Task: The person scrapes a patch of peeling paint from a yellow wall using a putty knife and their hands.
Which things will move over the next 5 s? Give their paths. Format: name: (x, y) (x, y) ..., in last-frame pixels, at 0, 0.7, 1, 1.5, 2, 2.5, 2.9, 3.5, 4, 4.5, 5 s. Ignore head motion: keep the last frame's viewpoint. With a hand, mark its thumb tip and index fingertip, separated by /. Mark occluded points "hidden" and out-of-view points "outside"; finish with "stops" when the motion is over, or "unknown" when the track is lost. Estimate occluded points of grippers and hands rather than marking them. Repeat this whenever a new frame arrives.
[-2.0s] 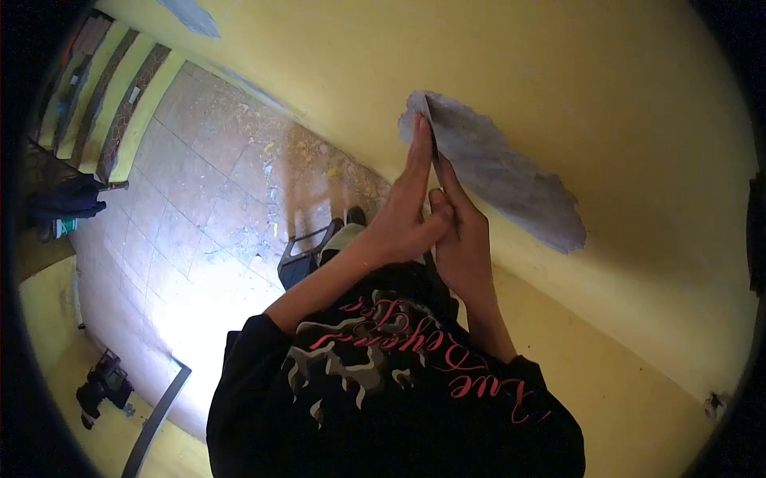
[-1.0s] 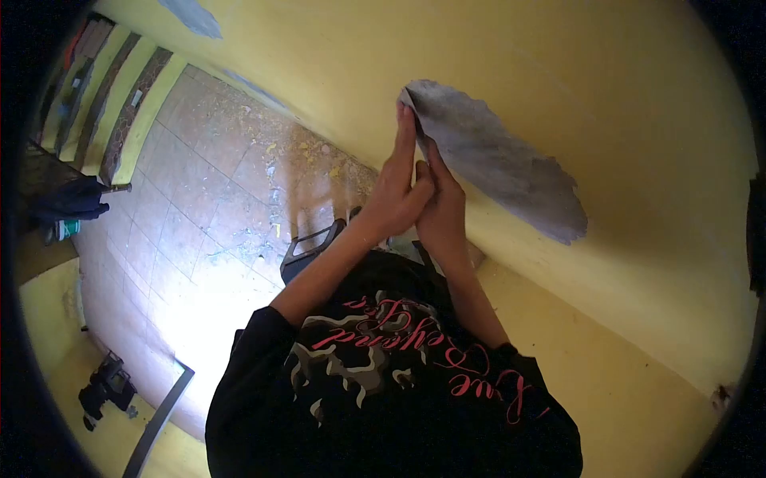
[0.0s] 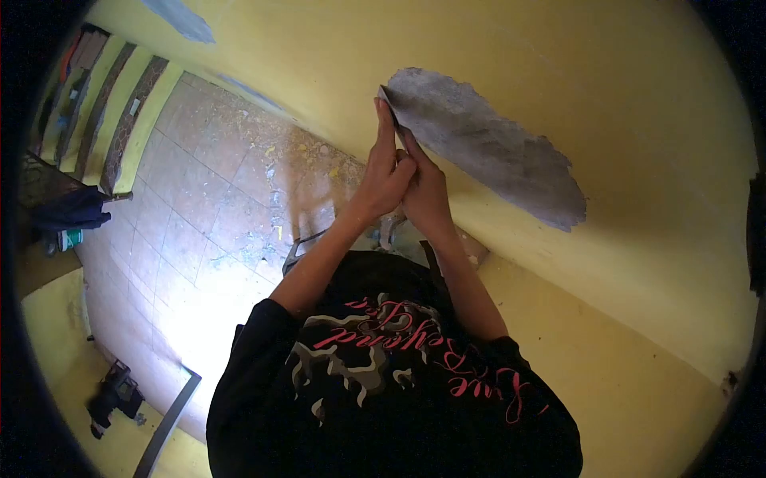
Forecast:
metal putty knife: (394, 122) (400, 126) (401, 134) (400, 137) (398, 139) (393, 140) (397, 134) (403, 118) (403, 120) (394, 109) (401, 126)
left hand: (406, 159)/(379, 101) (414, 167)/(388, 114) (413, 165)/(388, 120) (416, 169)/(389, 131) (411, 161)/(387, 127) (407, 154)/(386, 128) (414, 156)/(388, 124) (419, 151)/(391, 102) (415, 161)/(394, 106) (410, 153)/(380, 97) (429, 155)/(396, 123)
right hand: (404, 168)/(413, 126) (404, 173)/(412, 133) (409, 180)/(410, 144) (409, 178)/(412, 143) (402, 175)/(409, 141) (401, 169)/(404, 143) (403, 174)/(406, 148) (413, 170)/(413, 131) (407, 172)/(414, 125) (403, 164)/(408, 116) (413, 165)/(414, 129)

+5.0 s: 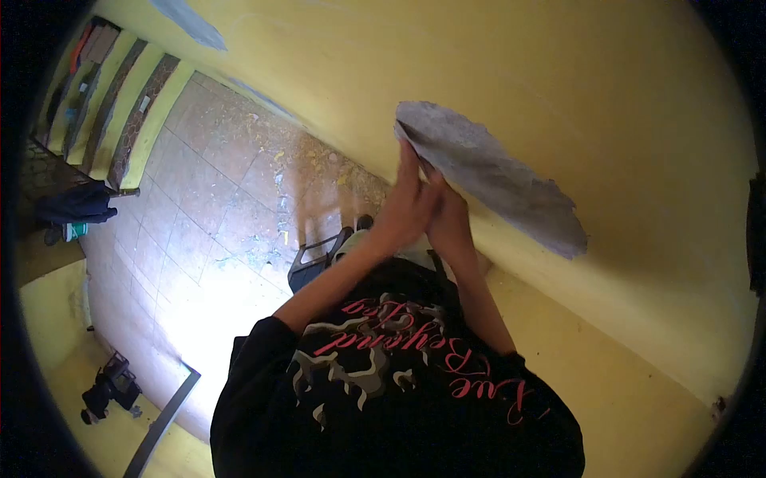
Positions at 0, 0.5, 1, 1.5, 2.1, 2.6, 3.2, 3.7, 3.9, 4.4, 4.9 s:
metal putty knife: (413, 151) (408, 142) (412, 145) (418, 142) (421, 145) (430, 152) (407, 131) (407, 140) (412, 144) (405, 142) (408, 147)
left hand: (439, 182)/(408, 146) (430, 175)/(394, 128) (428, 181)/(401, 128) (433, 185)/(410, 124) (428, 176)/(402, 117) (437, 197)/(418, 131) (441, 164)/(394, 116) (441, 175)/(396, 127) (437, 182)/(399, 125) (432, 175)/(389, 125) (440, 180)/(406, 131)
right hand: (423, 190)/(425, 155) (417, 180)/(419, 149) (419, 185)/(421, 152) (427, 188)/(431, 152) (420, 189)/(427, 152) (431, 199)/(436, 158) (406, 165)/(417, 122) (411, 181)/(414, 144) (410, 188)/(421, 151) (402, 190)/(413, 150) (400, 196)/(414, 154)

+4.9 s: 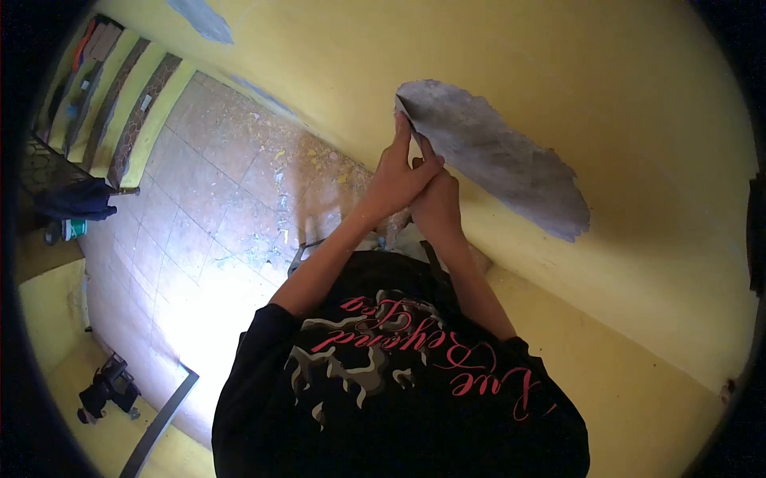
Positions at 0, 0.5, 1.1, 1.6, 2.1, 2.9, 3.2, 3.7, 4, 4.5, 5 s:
metal putty knife: (412, 130) (405, 137) (415, 138) (408, 135) (404, 136) (423, 152) (418, 144) (422, 148) (419, 146) (411, 145) (423, 159)
left hand: (443, 159)/(409, 116) (428, 159)/(391, 114) (445, 166)/(410, 135) (435, 162)/(393, 123) (433, 159)/(396, 123) (445, 182)/(410, 139) (444, 175)/(408, 131) (450, 179)/(409, 133) (448, 177)/(405, 130) (437, 176)/(395, 129) (449, 184)/(402, 127)
right hand: (404, 178)/(417, 138) (403, 179)/(413, 141) (418, 179)/(421, 144) (400, 179)/(412, 143) (406, 179)/(413, 143) (423, 192)/(431, 157) (422, 184)/(428, 149) (429, 181)/(433, 155) (428, 181)/(431, 153) (420, 180)/(422, 153) (432, 193)/(434, 167)

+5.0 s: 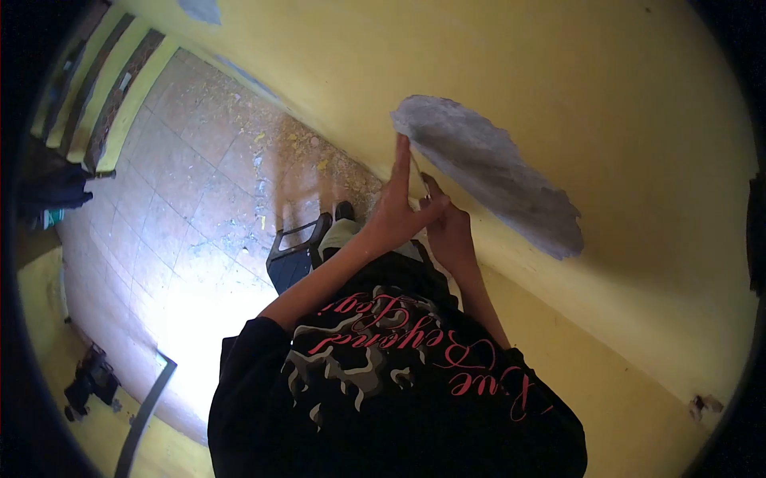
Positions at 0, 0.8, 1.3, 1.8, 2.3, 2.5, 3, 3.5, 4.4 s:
metal putty knife: (418, 170) (438, 261) (456, 301) (463, 311) (501, 297) (502, 294) (503, 263) (513, 241) (519, 238)
left hand: (444, 201)/(401, 137) (389, 214)/(370, 180) (425, 282)/(418, 250) (436, 302)/(431, 271) (438, 305)/(438, 272) (459, 307)/(467, 273) (472, 290)/(507, 258) (452, 246)/(527, 247) (579, 228)/(614, 253)
right hand: (425, 205)/(428, 178) (435, 276)/(439, 256) (454, 313)/(460, 296) (461, 319)/(464, 303) (486, 321)/(501, 301) (484, 316)/(503, 299) (475, 276)/(502, 268) (485, 233)/(500, 237) (503, 234)/(510, 234)

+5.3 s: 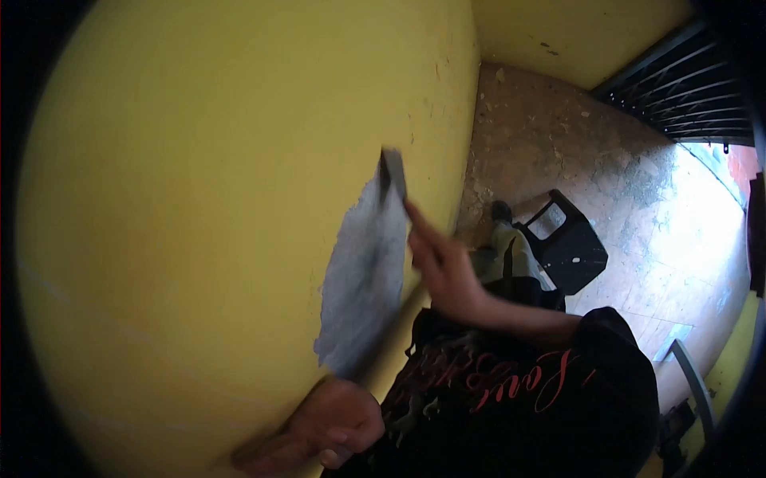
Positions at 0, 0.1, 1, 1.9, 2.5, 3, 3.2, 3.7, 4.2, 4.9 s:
metal putty knife: (401, 195) (397, 183) (394, 208) (393, 227) (389, 235) (377, 243) (376, 236) (376, 236) (372, 240) (376, 248)
left hand: (343, 410)/(328, 428) (343, 415)/(336, 434) (335, 429)/(334, 455) (334, 431)/(325, 454) (340, 433)/(328, 450) (339, 427)/(325, 441) (339, 427)/(334, 435) (340, 425)/(325, 431) (338, 426)/(327, 426) (359, 405)/(356, 406)
right hand: (412, 236)/(410, 195) (410, 232)/(409, 192) (408, 250)/(403, 215) (408, 263)/(398, 228) (407, 275)/(396, 239) (394, 289)/(385, 248) (391, 281)/(383, 240) (389, 285)/(385, 238) (386, 290)/(384, 239) (392, 313)/(383, 256)

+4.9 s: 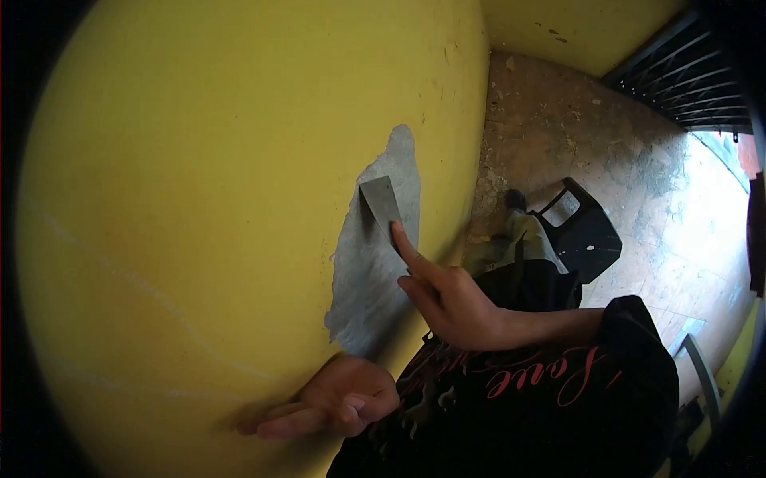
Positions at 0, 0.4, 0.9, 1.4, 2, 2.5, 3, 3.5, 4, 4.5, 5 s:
metal putty knife: (390, 220) (390, 223) (387, 206) (382, 193) (390, 211) (392, 197) (390, 212) (380, 160) (392, 201) (391, 204) (384, 202)
left hand: (371, 383)/(367, 380) (383, 381)/(382, 365) (395, 335)/(399, 299) (409, 321)/(411, 290) (414, 343)/(437, 324) (419, 316)/(436, 291) (416, 312)/(434, 286) (417, 319)/(435, 292) (417, 311)/(437, 286) (416, 308)/(433, 281) (413, 306)/(431, 281)
right hand: (407, 287)/(398, 228) (408, 274)/(399, 221) (403, 261)/(393, 204) (402, 264)/(391, 209) (404, 258)/(395, 205) (405, 243)/(397, 191) (405, 254)/(395, 203) (397, 224)/(385, 161) (411, 242)/(398, 193) (412, 241)/(401, 192) (405, 252)/(390, 203)

